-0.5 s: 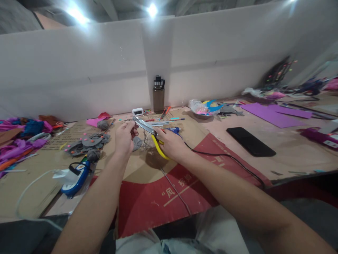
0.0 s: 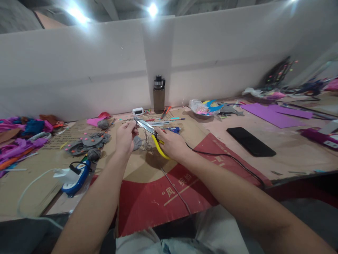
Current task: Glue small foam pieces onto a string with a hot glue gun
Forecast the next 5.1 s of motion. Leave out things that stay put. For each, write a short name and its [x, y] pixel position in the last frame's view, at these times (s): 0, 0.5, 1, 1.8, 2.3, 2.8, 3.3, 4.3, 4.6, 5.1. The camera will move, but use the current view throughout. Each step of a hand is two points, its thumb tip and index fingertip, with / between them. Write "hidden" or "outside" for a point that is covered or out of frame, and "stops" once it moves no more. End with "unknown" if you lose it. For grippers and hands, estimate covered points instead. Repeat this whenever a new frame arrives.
scissors with yellow and red handles: [154, 136] [153, 139] [153, 139] [157, 132] [162, 126] [170, 122] [156, 149] [156, 156] stops
blue hot glue gun: [174, 131] [174, 131] [174, 131] [174, 131] [174, 131] [174, 131] [174, 131] [170, 117] [169, 114] [162, 120]
small gray foam piece: [136, 124] [136, 125] [136, 125] [129, 120] [149, 129] [160, 133] [132, 119] [140, 122] stops
thin gray string: [165, 174] [165, 173] [164, 173] [165, 173] [165, 172] [166, 173] [164, 172] [169, 180] stops
left hand: [137, 121]/[137, 125] [136, 124]/[136, 127] [136, 125]/[136, 127] [129, 122]/[126, 123] [148, 130]/[145, 129] [160, 132]/[158, 133] [133, 120]/[130, 121] [140, 123]/[139, 126] stops
right hand: [158, 141]/[156, 130] [159, 143]/[155, 134] [159, 144]/[155, 136] [159, 138]/[157, 128] [157, 133]/[160, 122] [160, 130]/[163, 122] [161, 152]/[156, 144] unknown

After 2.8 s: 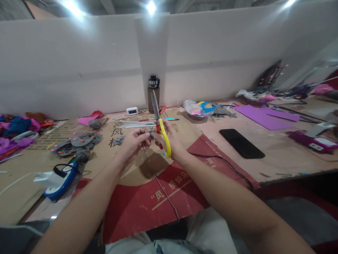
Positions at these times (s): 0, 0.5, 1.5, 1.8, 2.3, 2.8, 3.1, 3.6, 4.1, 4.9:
scissors with yellow and red handles: [161, 123] [147, 151] [146, 159] stops
blue hot glue gun: [165, 133] [165, 133] [161, 120] [160, 115] [153, 122] stops
small gray foam piece: [151, 135] [122, 120] [131, 123] stops
thin gray string: [156, 176] [154, 175] [159, 184] stops
left hand: [150, 134]/[148, 135] [123, 121]/[121, 122] [131, 124]/[130, 128] stops
right hand: [151, 132]/[155, 124] [152, 154]/[148, 145] unknown

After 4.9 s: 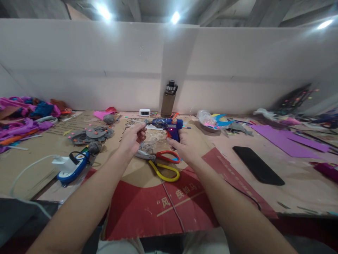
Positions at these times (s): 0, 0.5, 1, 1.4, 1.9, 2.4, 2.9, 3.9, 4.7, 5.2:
blue hot glue gun: [171, 126] [171, 126] [171, 126] [173, 125] [172, 125] [172, 125] [171, 126] [174, 125] [195, 150] [195, 150]
small gray foam piece: [147, 123] [147, 124] [147, 123] [145, 122] [145, 121] [143, 121] [144, 122] [141, 120] [130, 113] [110, 107]
left hand: [146, 124]/[143, 126] [147, 124]/[144, 127] [146, 124]/[143, 127] [145, 123]/[142, 126] [145, 123]/[143, 126] [143, 122]/[141, 125] [145, 123]/[142, 126] [141, 122]/[139, 124] [130, 115]/[128, 117] [112, 109]/[110, 112]

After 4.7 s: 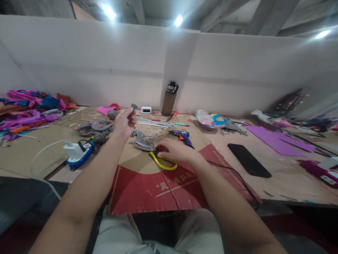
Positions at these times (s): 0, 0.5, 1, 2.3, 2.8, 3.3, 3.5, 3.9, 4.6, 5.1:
scissors with yellow and red handles: [155, 152] [154, 147] [170, 124] [164, 131] stops
small gray foam piece: [134, 107] [117, 99] [145, 113] [151, 119] stops
thin gray string: [165, 179] [163, 174] [163, 171] [163, 168] stops
left hand: [134, 109]/[132, 110] [118, 102]/[116, 105] [143, 115]/[142, 115] [149, 118]/[146, 119] [150, 119]/[148, 119] [149, 119]/[148, 118] [148, 119]/[146, 119] stops
right hand: [161, 149]/[159, 144] [162, 152]/[155, 141] [167, 134]/[166, 120] [159, 136]/[161, 127] stops

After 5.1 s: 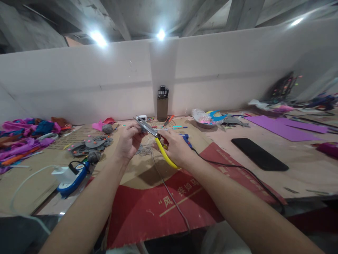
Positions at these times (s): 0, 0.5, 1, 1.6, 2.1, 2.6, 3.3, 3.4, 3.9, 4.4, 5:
scissors with yellow and red handles: [158, 139] [158, 138] [166, 129] [159, 138] [158, 140] [162, 134] [160, 138] [160, 138] [160, 137] [159, 140] [160, 140]
right hand: [153, 146]/[155, 136] [154, 145]/[156, 137] [158, 133]/[159, 130] [153, 146]/[154, 140] [152, 147]/[153, 144] [156, 141]/[156, 137] [154, 144]/[156, 144] [155, 144]/[156, 144] [155, 144]/[156, 144] [155, 147]/[157, 147] [154, 147]/[156, 146]

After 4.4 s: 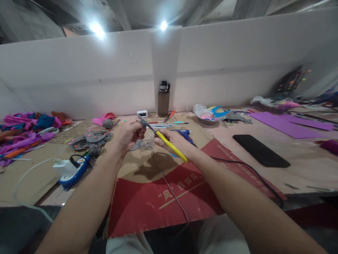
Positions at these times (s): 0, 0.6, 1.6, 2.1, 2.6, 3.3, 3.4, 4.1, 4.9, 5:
scissors with yellow and red handles: [160, 135] [160, 135] [163, 129] [161, 134] [161, 134] [165, 128] [166, 127] [172, 121] stops
small gray foam piece: [143, 123] [143, 123] [141, 123] [141, 121] [142, 121] [143, 121] [142, 121] [158, 132] [165, 131] [165, 131]
left hand: [145, 128]/[143, 128] [144, 126]/[142, 127] [141, 125]/[141, 124] [143, 125]/[141, 122] [144, 125]/[142, 122] [143, 124]/[142, 121] [143, 123]/[142, 120] [162, 134]/[160, 124] [167, 137]/[168, 130] [168, 136]/[167, 131]
right hand: [155, 142]/[158, 141] [155, 142]/[157, 141] [157, 137]/[157, 132] [155, 140]/[158, 140] [155, 139]/[158, 140] [158, 133]/[160, 135] unknown

